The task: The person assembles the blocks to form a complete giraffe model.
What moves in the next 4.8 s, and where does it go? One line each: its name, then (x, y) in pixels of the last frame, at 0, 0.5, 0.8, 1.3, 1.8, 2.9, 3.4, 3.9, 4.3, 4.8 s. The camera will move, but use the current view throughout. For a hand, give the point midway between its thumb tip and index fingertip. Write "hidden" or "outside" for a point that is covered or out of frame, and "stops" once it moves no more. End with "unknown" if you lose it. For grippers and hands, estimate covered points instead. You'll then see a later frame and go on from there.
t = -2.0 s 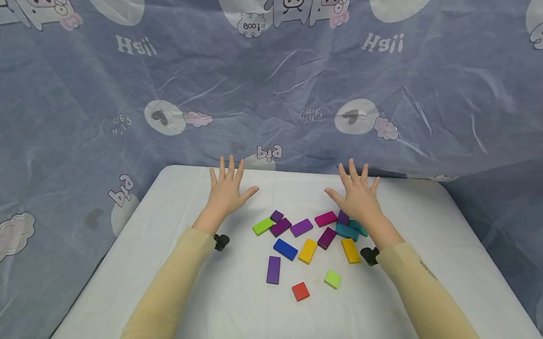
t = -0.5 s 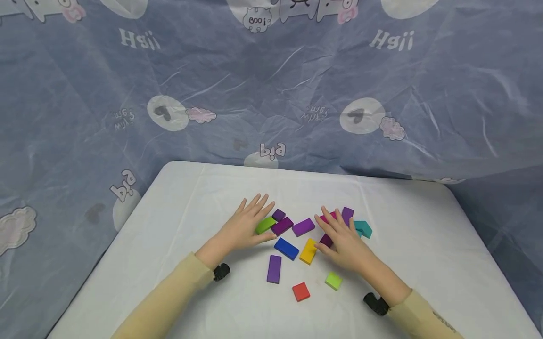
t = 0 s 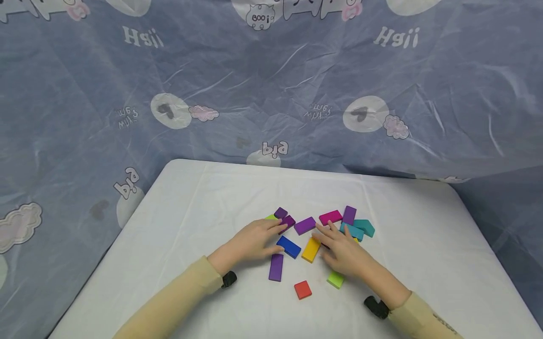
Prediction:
yellow rectangular block: (311, 249) (312, 250) (312, 250) (313, 253) (315, 245) (296, 242) stops
left hand: (291, 239) (297, 248) (298, 253) (293, 253) (290, 253) (291, 255) (295, 250) stops
right hand: (322, 244) (319, 247) (318, 248) (320, 250) (322, 247) (308, 242) (304, 248) (304, 249) (316, 229) (313, 224)

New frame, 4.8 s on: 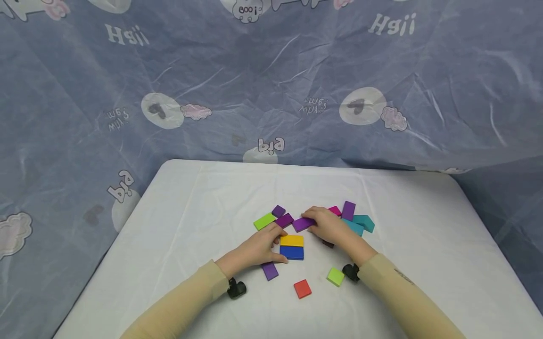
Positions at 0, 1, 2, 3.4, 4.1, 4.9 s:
bright purple rectangular block: (304, 223) (316, 248) (315, 252) stops
magenta rectangular block: (334, 211) (334, 211) (334, 211) (324, 219) (314, 238) (312, 242)
right hand: (311, 222) (324, 251) (321, 255) (333, 220) (323, 238) (320, 251)

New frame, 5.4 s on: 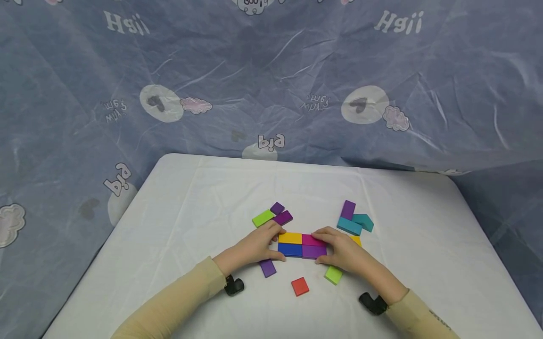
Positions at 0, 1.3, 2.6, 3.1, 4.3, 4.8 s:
violet rectangular block: (267, 267) (267, 267) (275, 275) (282, 274) (284, 269) (287, 272)
left hand: (293, 246) (291, 240) (282, 276) (288, 278) (289, 273) (304, 281)

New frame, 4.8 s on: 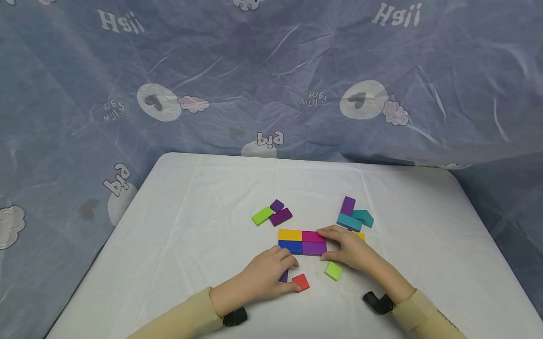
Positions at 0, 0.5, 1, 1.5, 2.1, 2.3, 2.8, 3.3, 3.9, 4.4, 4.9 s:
red square block: (300, 282) (301, 284) (293, 278) (276, 293) (277, 292) (278, 288) stops
left hand: (304, 279) (311, 289) (302, 281) (283, 295) (283, 296) (284, 293) (285, 292) (282, 256) (290, 250) (291, 251) unknown

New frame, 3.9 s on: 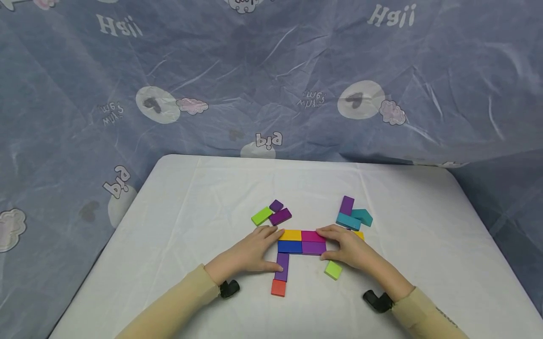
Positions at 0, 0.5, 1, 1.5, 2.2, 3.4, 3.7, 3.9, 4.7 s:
dark plum rectangular block: hidden hidden hidden (346, 242) (345, 240) (335, 270) (329, 274) (326, 273) (323, 268)
lime green square block: (333, 270) (333, 270) (333, 270) (333, 270) (333, 270) (323, 279) (317, 280) stops

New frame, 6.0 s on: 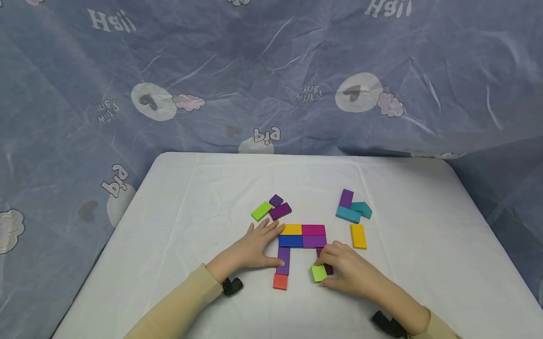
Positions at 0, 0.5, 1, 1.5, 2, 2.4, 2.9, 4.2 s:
lime green square block: (319, 273) (332, 283) stops
right hand: (324, 278) (337, 289) (337, 286) (336, 269) (330, 239) (329, 239) (329, 239) (362, 238)

